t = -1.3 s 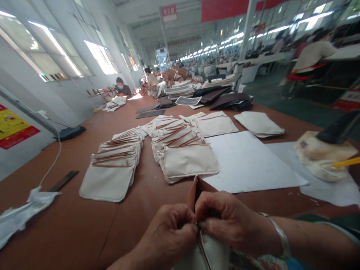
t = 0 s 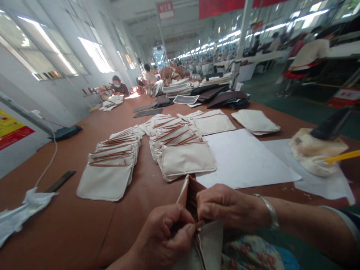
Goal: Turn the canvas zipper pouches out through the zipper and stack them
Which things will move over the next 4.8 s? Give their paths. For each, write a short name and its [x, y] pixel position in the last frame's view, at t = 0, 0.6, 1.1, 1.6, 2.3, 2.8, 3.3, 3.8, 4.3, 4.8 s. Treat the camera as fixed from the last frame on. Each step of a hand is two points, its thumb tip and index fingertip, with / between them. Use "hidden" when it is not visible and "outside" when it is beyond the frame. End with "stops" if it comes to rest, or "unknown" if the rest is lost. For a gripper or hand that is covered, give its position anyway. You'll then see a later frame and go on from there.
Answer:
cream canvas pouch with brown lining: [200, 240] [198, 244] [201, 243] [204, 242] [207, 227] [197, 241] [188, 233] [197, 230] [200, 226] [204, 227]
left hand: [192, 226]/[190, 238] [184, 226]/[191, 236] [187, 240]/[194, 239] [184, 236]/[190, 238] [177, 227]/[170, 228] [169, 206]/[179, 215] [187, 237]/[183, 221] [212, 222]/[195, 220] [208, 212]/[200, 221] [210, 217]/[194, 219]
right hand: [202, 213]/[208, 227] [201, 231]/[203, 237] [203, 234]/[207, 238] [209, 222]/[210, 228] [219, 178]/[216, 177] [182, 236]/[189, 216] [204, 209]/[200, 197] [202, 209]/[205, 207] [203, 211]/[203, 203] [206, 210]/[208, 211]

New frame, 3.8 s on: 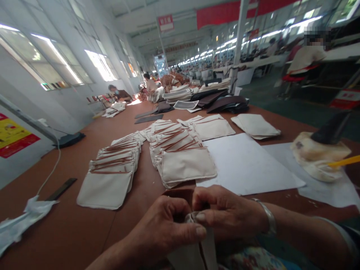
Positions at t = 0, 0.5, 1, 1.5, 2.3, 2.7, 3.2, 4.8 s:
cream canvas pouch with brown lining: [192, 244] [194, 241] [198, 240] [202, 242] [198, 247] [205, 242] [203, 242] hidden
left hand: [206, 235]/[191, 232] [203, 224]/[195, 233] [205, 229]/[190, 231] [195, 221]/[196, 231] [202, 224]/[194, 235] [194, 229]/[190, 238] [197, 230]/[190, 244] [122, 175]/[121, 170]
right hand: [197, 220]/[200, 218] [198, 223]/[199, 214] [200, 222]/[203, 222] [205, 220]/[203, 219] unknown

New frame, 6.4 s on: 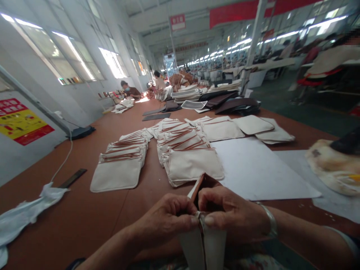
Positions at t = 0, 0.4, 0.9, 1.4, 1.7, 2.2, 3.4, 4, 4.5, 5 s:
cream canvas pouch with brown lining: [202, 236] [206, 236] [206, 239] [205, 243] [210, 241] [216, 240] [219, 241] [222, 242] [220, 241] [223, 243]
left hand: [201, 223]/[196, 226] [204, 222]/[199, 228] [199, 223]/[202, 230] [204, 227]/[203, 231] [204, 234]/[200, 239] [200, 238]/[200, 243] [196, 221]/[203, 228] [198, 226]/[201, 232] [203, 220]/[207, 232] [207, 232]/[209, 236]
right hand: [206, 226]/[206, 219] [206, 220]/[208, 221] [213, 216]/[207, 219] [215, 232]/[217, 238] [218, 208]/[212, 215] [215, 219]/[222, 233] [213, 226]/[210, 232] [214, 228]/[209, 232] [218, 223]/[211, 229] [221, 233]/[219, 235]

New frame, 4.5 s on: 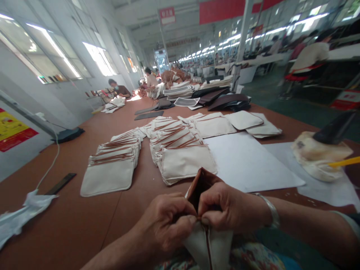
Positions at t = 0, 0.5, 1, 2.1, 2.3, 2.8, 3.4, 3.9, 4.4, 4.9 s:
cream canvas pouch with brown lining: [207, 237] [208, 239] [211, 220] [185, 235] [189, 234] [193, 233] [197, 235] [197, 237] [194, 238] [197, 240]
left hand: [191, 218]/[196, 229] [195, 229]/[198, 232] [166, 204]/[163, 208] [169, 233]/[176, 230] [177, 231]/[182, 224] [192, 215]/[187, 220] [181, 214]/[185, 222] [189, 223]/[190, 226] [195, 218]/[185, 226] [190, 230]/[182, 241]
right hand: [207, 219]/[201, 225] [210, 228]/[208, 231] [231, 182]/[228, 185] [198, 231]/[188, 218] [193, 227]/[191, 218] [197, 231]/[190, 211] [193, 213]/[192, 213] [195, 220]/[194, 225] [204, 223]/[201, 225] [198, 235]/[210, 235]

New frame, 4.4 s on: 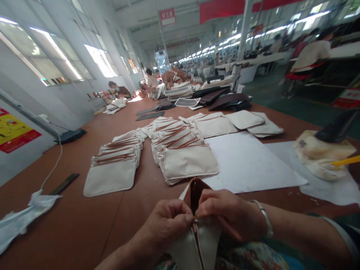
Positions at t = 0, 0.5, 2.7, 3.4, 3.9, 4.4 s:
cream canvas pouch with brown lining: [197, 237] [200, 239] hidden hidden [262, 116] [262, 116]
cream canvas pouch with brown lining: [110, 178] [110, 178] [110, 178] [112, 176] [150, 206] [179, 243]
left hand: [198, 215]/[188, 224] [193, 227]/[186, 238] [116, 162]/[113, 159] [129, 160]/[128, 157] [146, 199]/[151, 189] [168, 248]/[175, 226]
right hand: [207, 220]/[204, 222] [201, 231]/[213, 232] unknown

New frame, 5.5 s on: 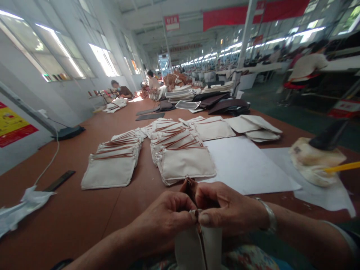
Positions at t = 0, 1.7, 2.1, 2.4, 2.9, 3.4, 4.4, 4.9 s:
cream canvas pouch with brown lining: [198, 240] [204, 230] [176, 241] [187, 237] [180, 234] [197, 232] [194, 234] [202, 238]
left hand: [204, 219]/[196, 224] [189, 257]/[197, 216] [183, 220]/[172, 231] [164, 243]/[158, 237] [187, 240]/[170, 229] [205, 227]/[192, 221] [194, 205]/[195, 226] [201, 230]/[196, 236]
right hand: [200, 225]/[204, 213] [213, 223]/[223, 230] [188, 185]/[183, 184] [177, 225]/[188, 210] [188, 217]/[169, 188] [202, 228]/[207, 215] [212, 222]/[207, 228] [207, 207]/[210, 221]

